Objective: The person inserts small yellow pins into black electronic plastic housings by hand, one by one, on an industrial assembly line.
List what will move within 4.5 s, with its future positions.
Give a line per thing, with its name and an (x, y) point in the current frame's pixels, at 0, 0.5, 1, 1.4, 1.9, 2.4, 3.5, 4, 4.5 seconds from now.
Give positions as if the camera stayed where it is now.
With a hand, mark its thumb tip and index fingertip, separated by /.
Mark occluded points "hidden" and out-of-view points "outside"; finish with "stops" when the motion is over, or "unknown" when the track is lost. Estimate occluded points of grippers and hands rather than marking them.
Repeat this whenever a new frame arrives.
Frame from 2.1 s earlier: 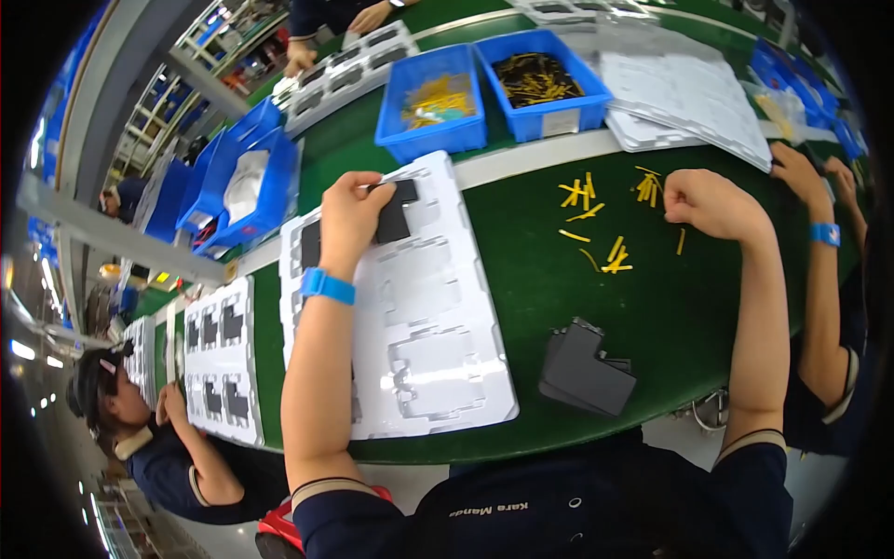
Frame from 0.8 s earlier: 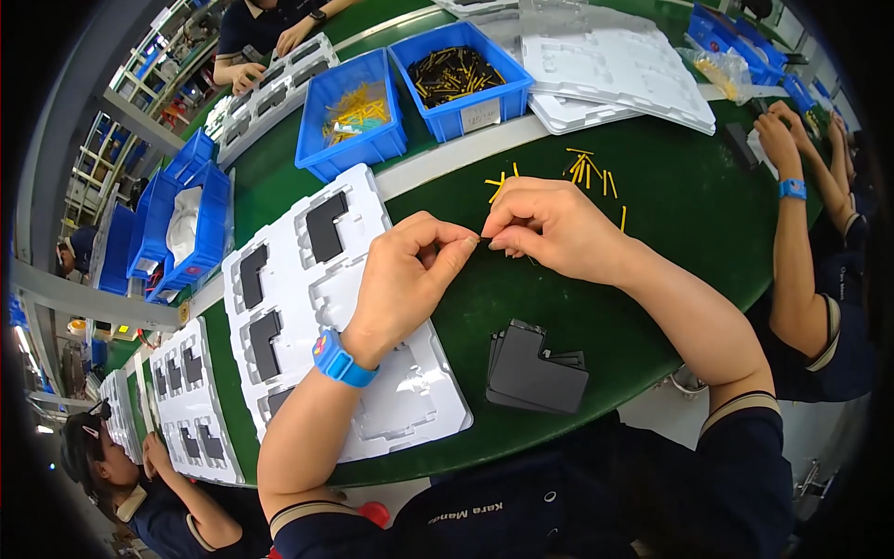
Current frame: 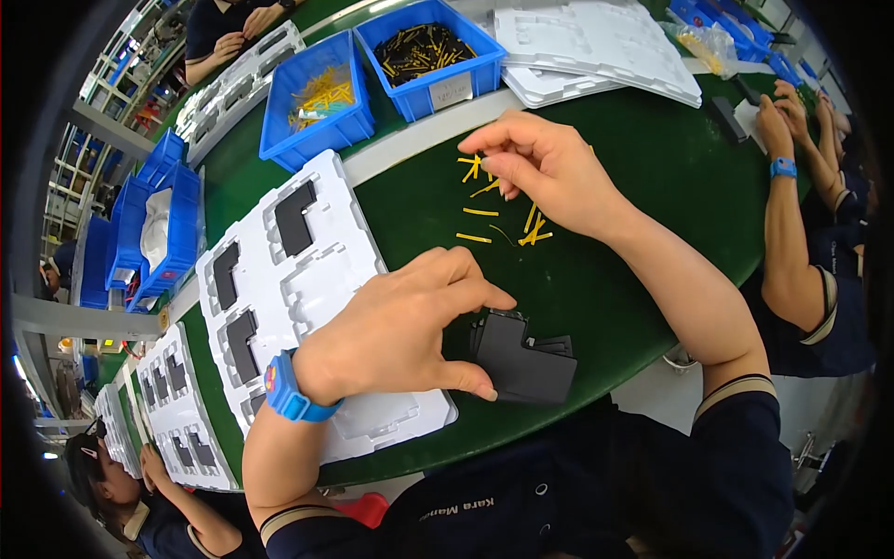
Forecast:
black L-shaped plastic housing: (522, 363) (448, 251) (443, 234) (444, 236) (439, 247) (443, 251) (441, 260) (442, 253) (434, 248)
left hand: (485, 380)/(505, 301) (426, 216)/(425, 204) (430, 220)/(419, 208) (433, 226)/(422, 208) (431, 230)/(423, 212) (432, 232)/(429, 216) (429, 234)/(437, 200) (428, 234)/(420, 181) (413, 220)/(420, 177)
right hand: (493, 162)/(471, 150) (482, 168)/(473, 159) (452, 197)/(446, 189) (452, 197)/(446, 195) (453, 208)/(450, 205) (448, 209)/(446, 213) (451, 214)/(453, 219) (445, 208)/(449, 212) (453, 213)/(435, 205)

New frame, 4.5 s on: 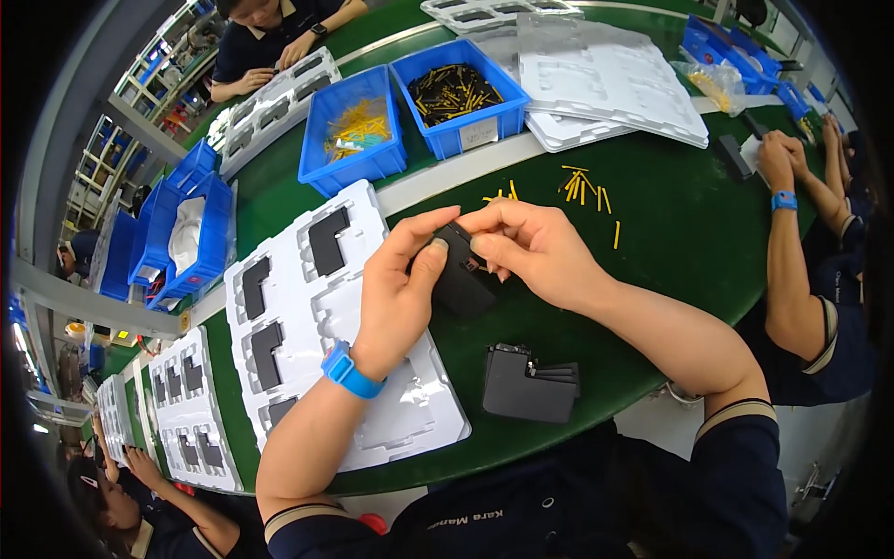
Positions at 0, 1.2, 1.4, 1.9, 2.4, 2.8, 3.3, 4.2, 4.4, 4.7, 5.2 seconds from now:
black L-shaped plastic housing: (458, 274) (453, 268) (454, 269) (408, 249) (344, 322) (350, 313) stops
small yellow pin strip: hidden hidden hidden hidden hidden hidden (481, 254) (512, 229) (494, 248) (493, 260) hidden
left hand: (440, 248)/(448, 209) (469, 268)/(455, 217) (472, 271)/(454, 217) (391, 226)/(388, 184) (337, 300)/(332, 286) (345, 296)/(329, 288) (463, 267)/(461, 253) (479, 266)/(481, 252) (483, 266)/(483, 257) (479, 271)/(479, 266) (498, 394)/(508, 320)
right hand: (476, 244)/(460, 236) (478, 248)/(475, 244) (473, 239)/(477, 248) (585, 199)/(594, 199) (623, 231)/(630, 231) (603, 243)/(610, 233) (505, 263)/(498, 248) (530, 229)/(529, 225) (515, 257)/(514, 246) (509, 259)/(509, 252) (515, 206)/(498, 198)

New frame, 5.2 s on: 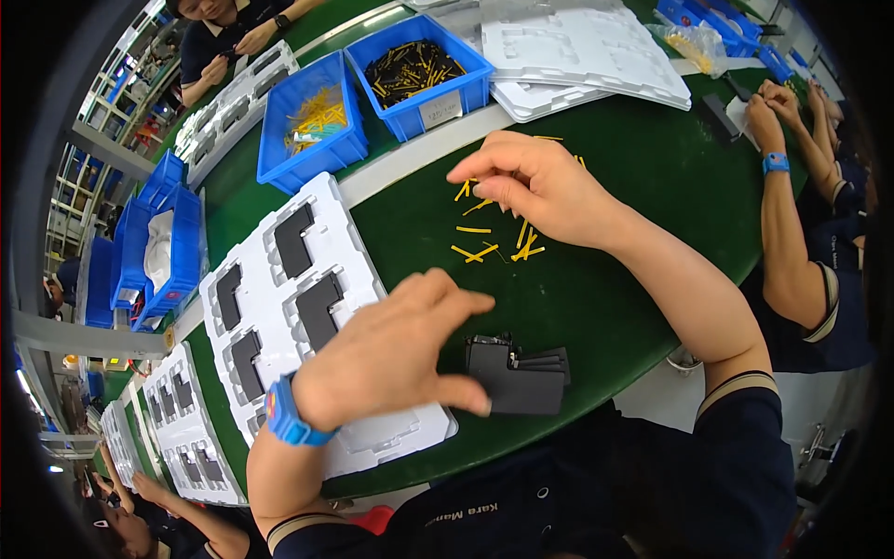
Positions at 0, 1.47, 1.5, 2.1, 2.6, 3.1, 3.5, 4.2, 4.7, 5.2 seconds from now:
black L-shaped plastic housing: (508, 383) (444, 251) (445, 250) (445, 252) (445, 263) (444, 269) (443, 269) (447, 267) (444, 266) (434, 264)
left hand: (481, 389)/(484, 309) (436, 238)/(424, 229) (436, 238)/(424, 229) (440, 243)/(424, 228) (435, 245)/(424, 227) (438, 250)/(429, 236) (437, 247)/(428, 224) (441, 246)/(436, 205) (434, 245)/(426, 200) (419, 233)/(423, 202)
right hand: (483, 186)/(463, 179) (453, 211)/(445, 205) (453, 211)/(446, 205) (451, 214)/(445, 211) (451, 219)/(447, 221) (447, 222)/(450, 228) (445, 220)/(444, 225) (441, 212)/(446, 227) (443, 211)/(442, 227) (460, 235)/(444, 220)

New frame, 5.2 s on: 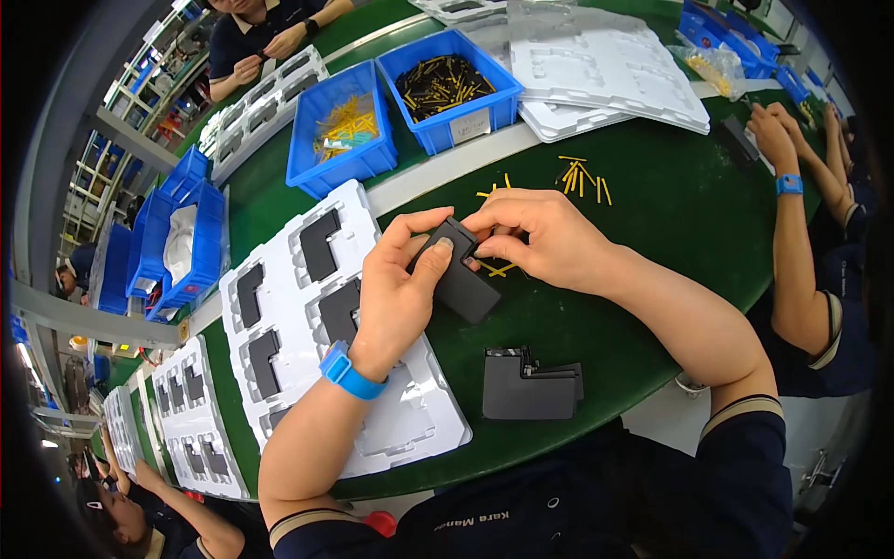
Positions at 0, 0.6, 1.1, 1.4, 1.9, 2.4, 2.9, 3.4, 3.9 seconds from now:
black L-shaped plastic housing: (460, 275) (465, 278) (469, 276) (470, 275) (457, 275) (365, 415) (375, 410) (383, 423) (383, 423)
small yellow pin strip: hidden hidden hidden hidden hidden (525, 217) (523, 214) (521, 211) (491, 221)
left hand: (446, 244)/(451, 215) (455, 251)/(457, 217) (459, 254)/(457, 217) (460, 256)/(460, 218) (445, 247)/(449, 216) (348, 396)/(348, 369) (363, 395)/(348, 383) (331, 233)/(310, 254) (481, 235)/(478, 224)
right hand: (485, 249)/(471, 234) (488, 246)/(478, 233) (472, 234)/(473, 244) (468, 234)/(479, 245) (475, 217)/(479, 236) (542, 217)/(546, 204) (546, 205)/(558, 201) (531, 194)/(515, 179) (519, 221)/(503, 205)

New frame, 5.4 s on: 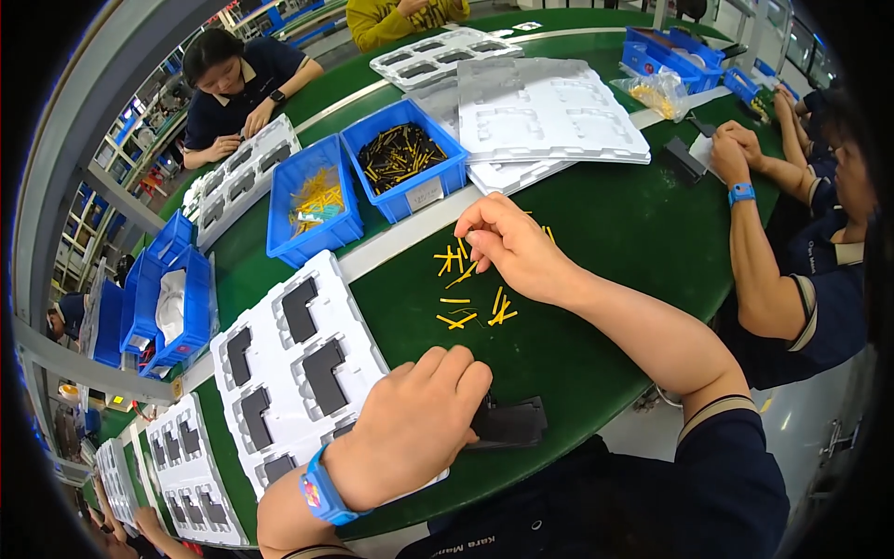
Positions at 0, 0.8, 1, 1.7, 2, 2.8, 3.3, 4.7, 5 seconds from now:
black L-shaped plastic housing: (500, 423) (443, 307) (446, 310) (442, 306) (440, 310) (438, 310) (440, 319) (438, 323) (433, 310)
left hand: (473, 437)/(472, 390) (435, 291)/(425, 280) (435, 293)/(423, 282) (435, 295)/(422, 280) (433, 294)/(411, 267) (435, 292)/(426, 262) (437, 299)/(430, 266) (430, 287)/(429, 265) (421, 277)/(418, 257)
right hand: (477, 236)/(463, 234) (449, 262)/(443, 260) (445, 270)/(437, 264) (445, 273)/(439, 271) (438, 270)/(442, 277) (441, 266)/(443, 280) (436, 274)/(448, 285) (458, 290)/(460, 275) (561, 152)/(564, 125)

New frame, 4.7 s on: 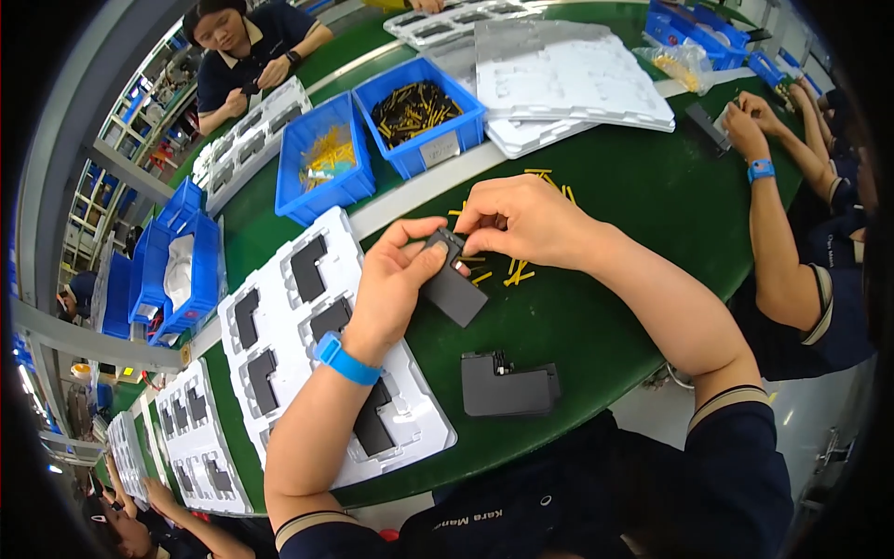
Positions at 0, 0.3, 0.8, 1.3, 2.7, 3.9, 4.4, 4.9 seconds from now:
black L-shaped plastic housing: (450, 282) (444, 268) (445, 271) (445, 276) (445, 281) (296, 237) (170, 365) (241, 339)
white molded plastic tray: (566, 74) (566, 74) (564, 65) (564, 51) (536, 49) (407, 79) (310, 403) (307, 366)
left hand: (442, 244)/(442, 222) (432, 234)/(430, 213) (435, 238)/(434, 215) (438, 241)/(437, 218) (439, 249)/(437, 225) (264, 208)/(256, 161) (149, 348)/(141, 313) (235, 331)/(230, 303)
right hand: (472, 248)/(474, 232) (582, 111)/(585, 84) (611, 120)/(614, 99) (637, 104)/(633, 83) (622, 77)/(600, 53) (518, 131)/(494, 104) (412, 529)/(394, 514) (405, 414)/(373, 380)

